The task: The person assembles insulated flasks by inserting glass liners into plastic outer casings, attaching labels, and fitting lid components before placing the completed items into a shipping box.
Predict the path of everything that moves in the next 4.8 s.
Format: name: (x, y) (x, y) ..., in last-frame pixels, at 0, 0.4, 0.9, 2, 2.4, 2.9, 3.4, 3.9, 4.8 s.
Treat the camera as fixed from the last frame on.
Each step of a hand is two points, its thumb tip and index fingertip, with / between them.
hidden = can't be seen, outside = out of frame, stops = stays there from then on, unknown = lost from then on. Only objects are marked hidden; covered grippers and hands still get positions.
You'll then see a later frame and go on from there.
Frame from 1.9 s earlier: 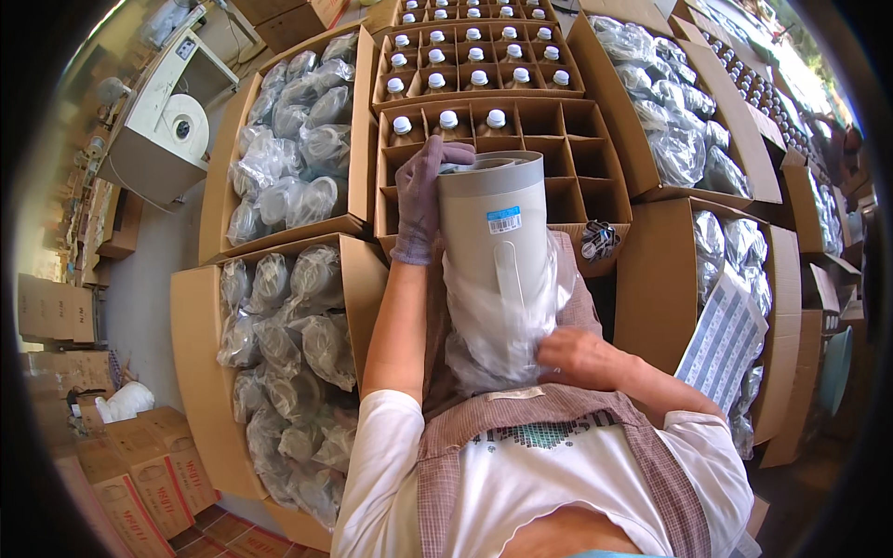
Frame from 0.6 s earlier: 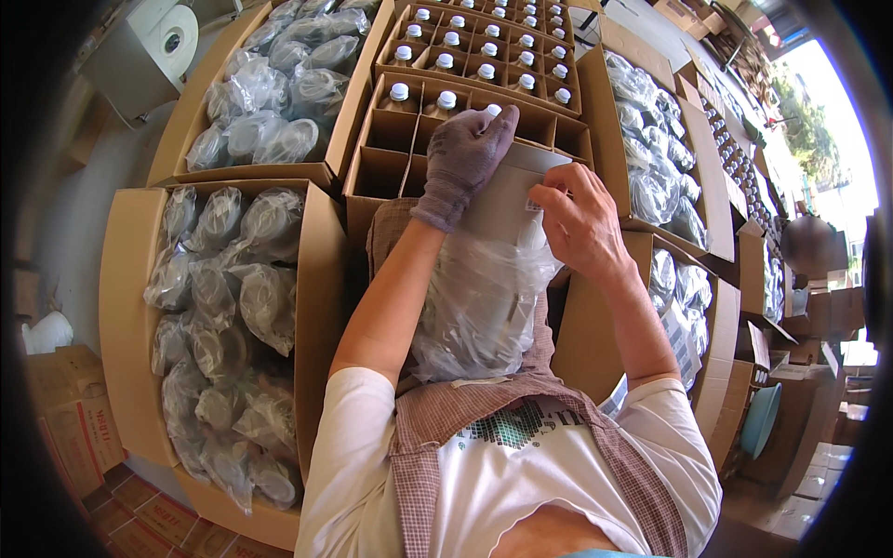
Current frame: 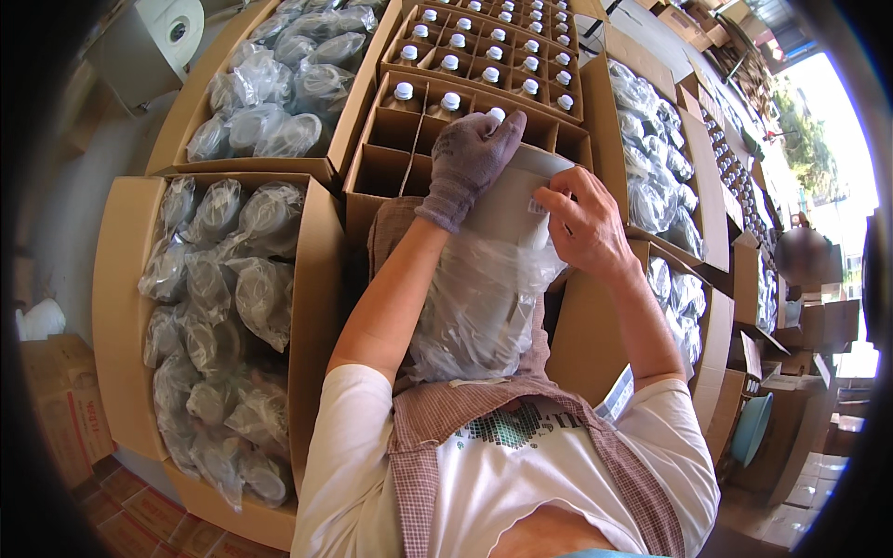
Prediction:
right hand: (560, 210)/(540, 196) (556, 206)/(544, 196) (561, 208)/(544, 202) (528, 226)/(559, 202) (528, 220)/(551, 206) (529, 214)/(548, 207) (530, 211)/(550, 199) (523, 214)/(538, 210) (548, 215)/(537, 203)

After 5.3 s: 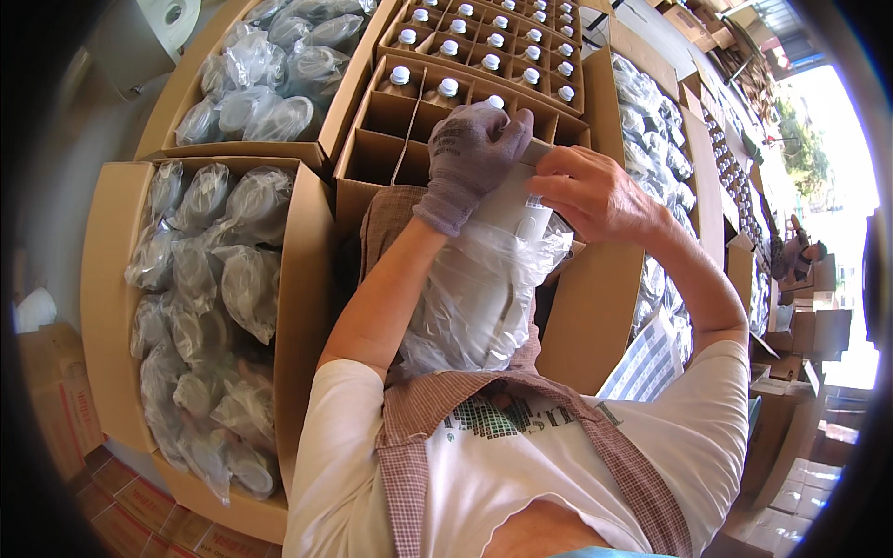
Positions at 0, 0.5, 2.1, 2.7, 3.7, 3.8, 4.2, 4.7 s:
blue and white barcode sticker: (536, 199) hidden (552, 186) (579, 211) (562, 250) (567, 246) hidden hidden
left hand: (528, 116)/(498, 144) (531, 117)/(501, 143) (532, 116)/(507, 143) (515, 116)/(501, 136) (497, 109)/(500, 139) (495, 109)/(497, 139) (498, 108)/(501, 137) (490, 107)/(494, 138)
right hand: (551, 202)/(539, 191) (542, 201)/(547, 198) (559, 214)/(565, 211) (589, 223)/(590, 215) (555, 250)/(565, 255) (565, 243)/(573, 249) (533, 223)/(554, 211) (531, 230)/(541, 229)

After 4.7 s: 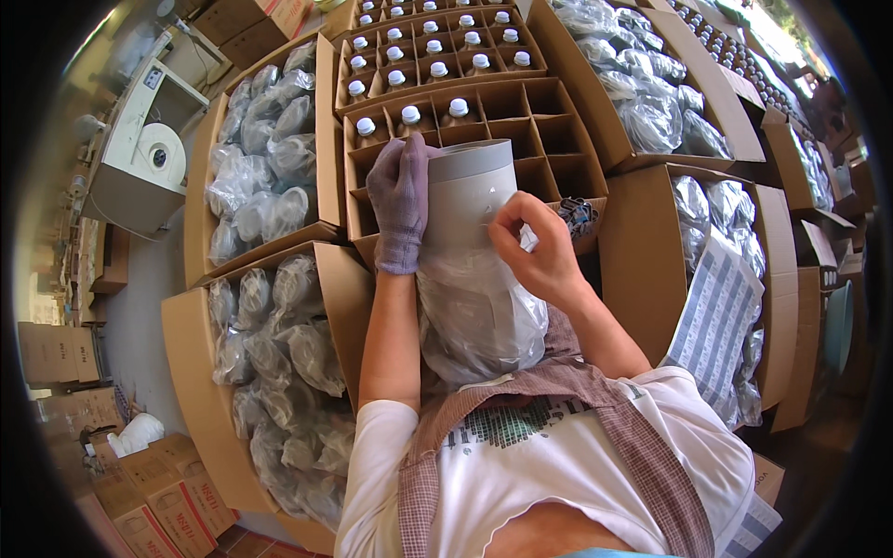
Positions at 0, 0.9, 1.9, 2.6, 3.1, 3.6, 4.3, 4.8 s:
beige flask casing in clear plastic wrap: (474, 259) (462, 327) (439, 247) (451, 262) (469, 252) (476, 253) (478, 253) (465, 246)
grey threaded flask base: (466, 159) (434, 242) (414, 169) (432, 160) (466, 151) (474, 148) (477, 150) (450, 159)
left hand: (410, 137)/(433, 158) (379, 176)/(422, 161) (382, 169)/(406, 148) (354, 151)/(401, 144) (393, 127)/(441, 139) (415, 125)/(444, 138) (416, 128)/(444, 137) (389, 144)/(428, 150)
right hand: (502, 226)/(509, 221) (456, 314)/(481, 224) (458, 298)/(443, 275) (473, 353)/(454, 330) (468, 244)/(446, 234) (492, 221)/(474, 221) (493, 213)/(477, 216) (596, 199)/(603, 195)

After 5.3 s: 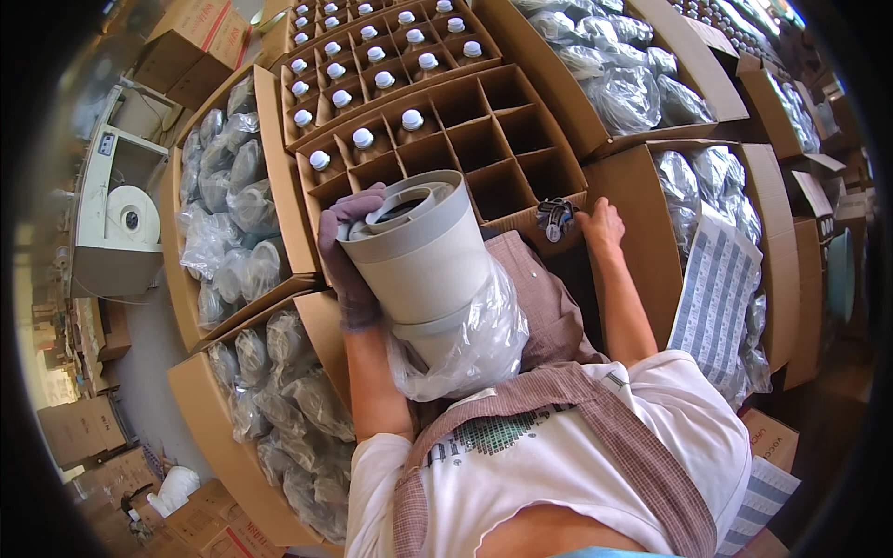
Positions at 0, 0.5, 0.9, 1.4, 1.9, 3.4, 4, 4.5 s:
beige flask casing in clear plastic wrap: (440, 293) (437, 287) (428, 286) (406, 306) (429, 274) (416, 260) (426, 266) (423, 274)
grey threaded flask base: (405, 213) (400, 208) (396, 208) (363, 223) (372, 176) (277, 166) (296, 187) (303, 185)
silvered glass liner: (414, 128) (414, 128) (414, 128) (414, 128) (414, 128) (325, 96) (375, 178) (394, 203)
left hand: (336, 217)/(371, 196) (371, 251)/(364, 199) (301, 228)/(346, 194) (272, 232)/(294, 197) (359, 225)/(315, 163) (327, 141)/(353, 116) (337, 169)/(353, 136) (323, 175)/(366, 135)
right hand: (576, 205)/(594, 199) (456, 183)/(427, 179) (444, 193)/(422, 175) (414, 228)/(383, 176) (441, 131)/(398, 141) (381, 133)/(350, 114) (403, 191)/(365, 142) (419, 223)/(404, 187)

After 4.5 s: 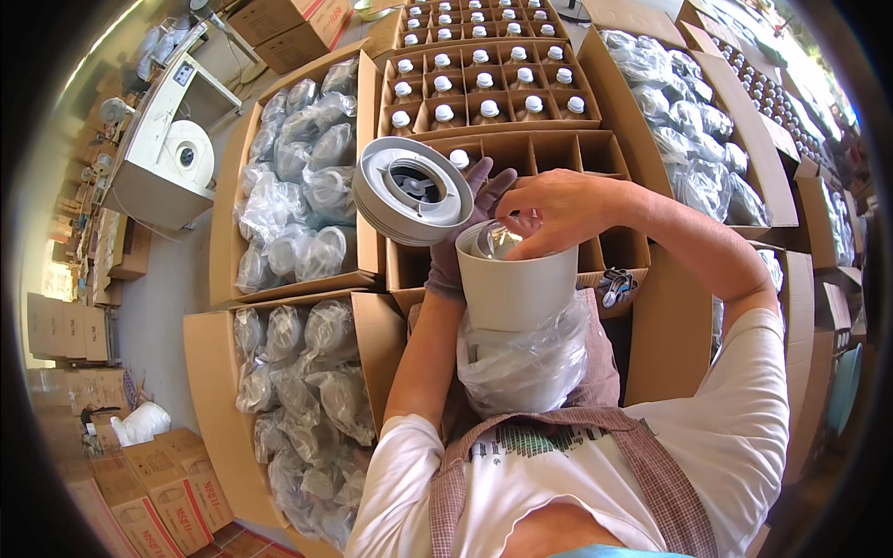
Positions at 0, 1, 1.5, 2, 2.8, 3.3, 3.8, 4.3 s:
grey threaded flask base: (413, 191) (426, 185) (453, 139) (458, 132) (491, 108) (481, 106) (482, 149) (504, 211)
silvered glass liner: (505, 240) (499, 279) (513, 252) stops
left hand: (440, 190)/(485, 164) (439, 196)/(469, 180) (439, 145)/(429, 136) (433, 136)/(442, 102) (504, 162)/(467, 90) (507, 154)/(463, 86) (457, 209)/(441, 140) (469, 253)/(470, 190)
right hand: (524, 266)/(510, 226) (516, 288)/(517, 270) (474, 176)/(470, 95) (469, 146)/(485, 105) (497, 102)/(489, 100) (486, 124)/(505, 92) (570, 123)/(523, 141) (564, 218)/(523, 190)

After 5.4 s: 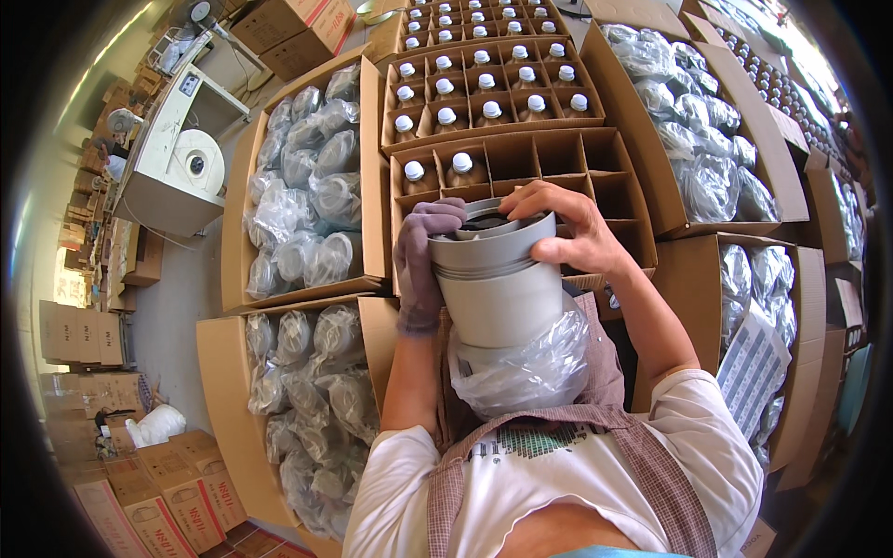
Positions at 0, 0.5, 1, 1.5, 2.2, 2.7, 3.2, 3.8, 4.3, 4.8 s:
beige flask casing in clear plastic wrap: (509, 324) (512, 311) (507, 314) (497, 325) (501, 320) (519, 313) (521, 314) (522, 318) (516, 317) (536, 324)
grey threaded flask base: (491, 239) (496, 232) (487, 231) (471, 246) (479, 238) (520, 230) (523, 229) (532, 238) (526, 229) (539, 240)
left hand: (423, 231)/(456, 225) (408, 214)/(462, 196) (414, 194)/(440, 183) (408, 220)/(441, 211) (404, 231)/(449, 224) (476, 237)/(492, 222) (524, 243)/(513, 237) (497, 242)/(506, 243) (548, 228)/(503, 239) (462, 217)/(479, 210)
right hand: (529, 258)/(517, 221) (563, 172)/(517, 185) (537, 225)/(517, 197) (532, 231)/(506, 225) (533, 237)/(519, 207) (544, 176)/(507, 195) (522, 189)/(491, 202) (529, 202)/(499, 213) (508, 204)/(484, 210) (551, 206)/(530, 208)

